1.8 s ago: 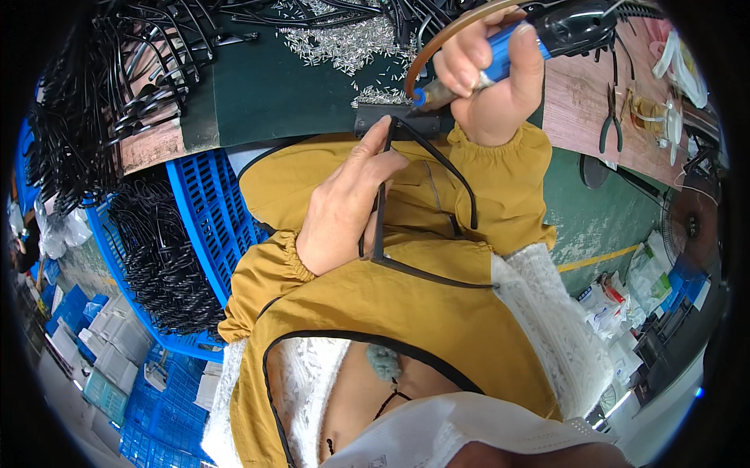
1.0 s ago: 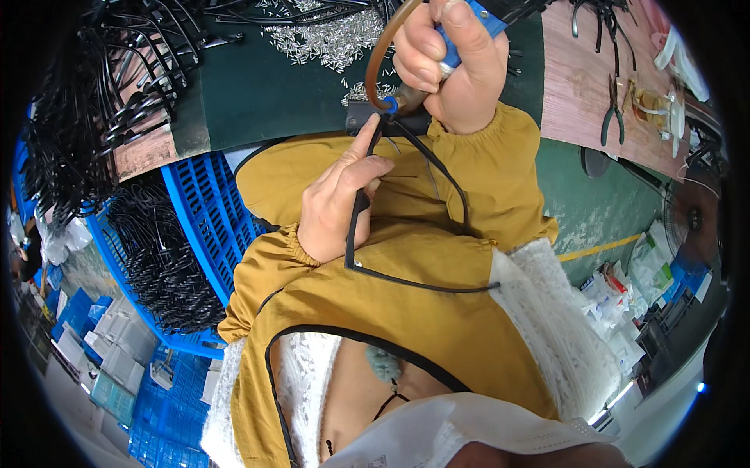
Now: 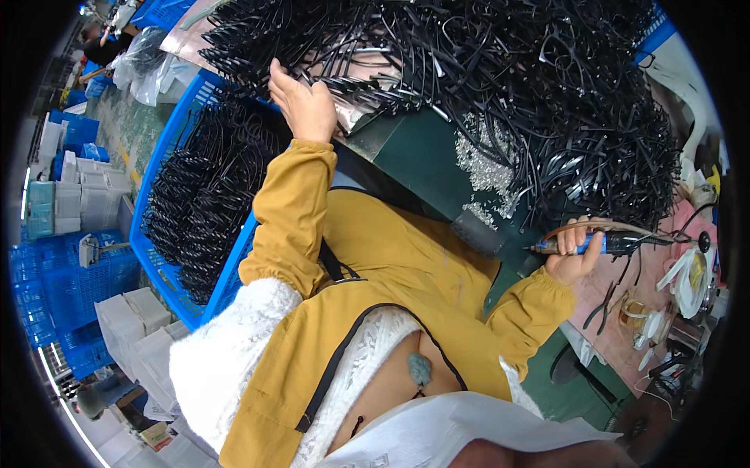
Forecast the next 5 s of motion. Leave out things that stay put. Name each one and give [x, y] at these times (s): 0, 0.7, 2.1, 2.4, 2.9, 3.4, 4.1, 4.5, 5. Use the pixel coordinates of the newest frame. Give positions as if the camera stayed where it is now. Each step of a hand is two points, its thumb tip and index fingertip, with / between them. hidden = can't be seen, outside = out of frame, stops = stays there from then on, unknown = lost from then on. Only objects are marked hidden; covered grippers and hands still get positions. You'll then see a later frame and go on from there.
blue and black electric screwdriver: [592, 243] [592, 243] [601, 256] stops
black eyeglass frame: hidden hidden hidden hidden outside [523, 65] stops
right hand: [600, 233]/[595, 219] [598, 234]/[594, 217] [596, 222]/[612, 217] [598, 184]/[619, 155] [630, 203]/[633, 167] [619, 227]/[629, 202] [616, 232]/[626, 199] [616, 230]/[626, 198] [614, 217]/[624, 195]

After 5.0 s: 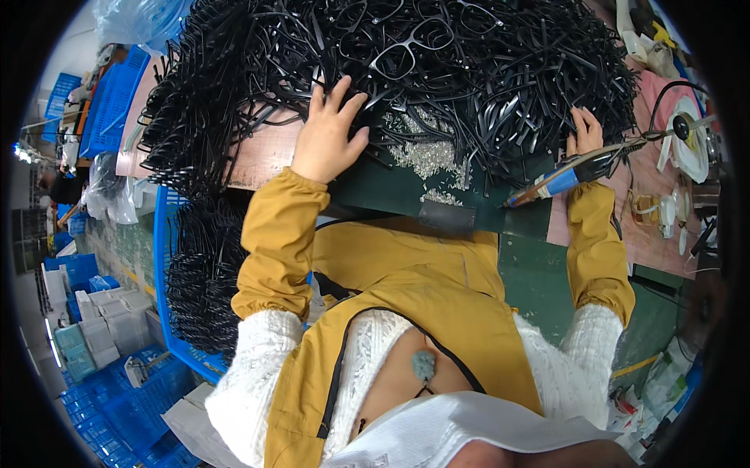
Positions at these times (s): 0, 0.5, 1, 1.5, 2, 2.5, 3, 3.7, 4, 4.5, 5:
black eyeglass frame: [412, 46] [412, 46] [412, 46] [384, 39] [486, 165] [415, 208] [407, 221] [418, 245] [403, 228] [359, 207] [427, 255]
black temple arm: hidden hidden hidden hidden [620, 165] [511, 195] [486, 204] [476, 195] [475, 197] [443, 247] [411, 293]
left hand: [363, 128]/[363, 94] [376, 119]/[331, 78] [407, 69]/[388, 31] [401, 49]/[390, 29] [493, 162]/[496, 145] [400, 165]/[417, 186] [425, 210]/[420, 196] [441, 248]/[420, 224] [423, 228]/[398, 196] [341, 180]/[375, 177] [436, 234]/[456, 242]
right hand: [576, 129]/[573, 104] [532, 89]/[543, 65] [558, 112]/[558, 102] [596, 145]/[597, 128] [615, 175]/[614, 173] [476, 196]/[459, 199] [459, 202]/[461, 196] [451, 194]/[451, 191] [447, 210]/[443, 194] [407, 157]/[412, 149] [466, 204]/[469, 196]

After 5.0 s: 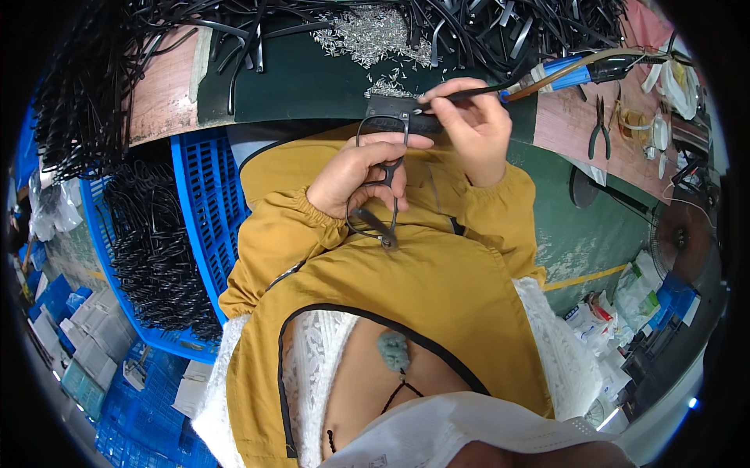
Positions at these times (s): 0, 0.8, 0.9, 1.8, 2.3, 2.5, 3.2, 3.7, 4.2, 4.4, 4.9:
blue and black electric screwdriver: [572, 73] [572, 73] [572, 73] [532, 39] [523, 93] [512, 90] [539, 52] [530, 63] [516, 53] [517, 55] [588, 72]
black eyeglass frame: [389, 172] [388, 175] [386, 174] [395, 189] [404, 187] [401, 185] [371, 125] [401, 182] [385, 181] [384, 178] [315, 140]
black temple arm: [375, 225] [399, 172] [397, 171] [387, 191] [382, 187] [375, 187] [436, 183] [443, 261] [430, 269] [430, 267] hidden
black temple arm: [475, 92] [421, 88] [426, 71] [339, 86] [344, 94] [346, 94] [414, 128] [467, 162] [459, 163] [457, 164] hidden
left hand: [397, 142]/[425, 150] [397, 144]/[421, 143] [396, 143]/[423, 142] [403, 147]/[416, 147] [412, 143]/[423, 142] [414, 142]/[427, 142] [400, 128]/[397, 94] [401, 164]/[424, 137] [389, 163]/[414, 141] [388, 163]/[413, 144] [164, 50]/[108, 70]
right hand: [435, 99]/[438, 89] [410, 97]/[412, 93] [408, 101]/[409, 84] [555, 6]/outside [536, 100]/[513, 65] [511, 90]/[494, 70] [562, 29]/[537, 17] [539, 34]/[510, 9] [514, 19]/[499, 21] [511, 13]/[494, 16] [532, 15]/outside

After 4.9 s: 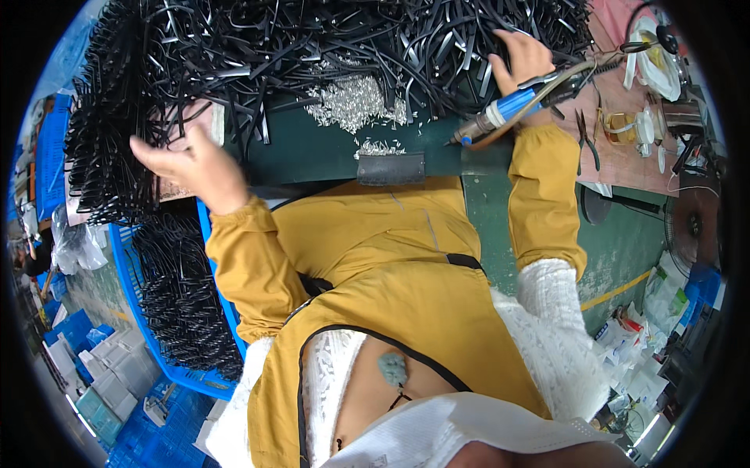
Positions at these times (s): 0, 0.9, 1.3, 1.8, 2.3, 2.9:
black eyeglass frame: [314, 199] [207, 153] stops
black eyeglass frame: hidden [361, 47] [371, 125] [360, 210] [314, 186] [309, 185]
black temple arm: hidden [500, 166] [469, 161] [452, 136] [398, 168] [313, 176]
left hand: [186, 127]/[141, 138] [348, 84]/[354, 37] [341, 114]/[379, 93] [386, 218]/[349, 193] [322, 180]/[313, 153] [287, 161]/[324, 149]
right hand: [492, 51]/[497, 29] [533, 167]/[526, 159] [453, 155]/[448, 149] [411, 149]/[412, 141] [395, 166]/[365, 141] [348, 69]/[323, 59]

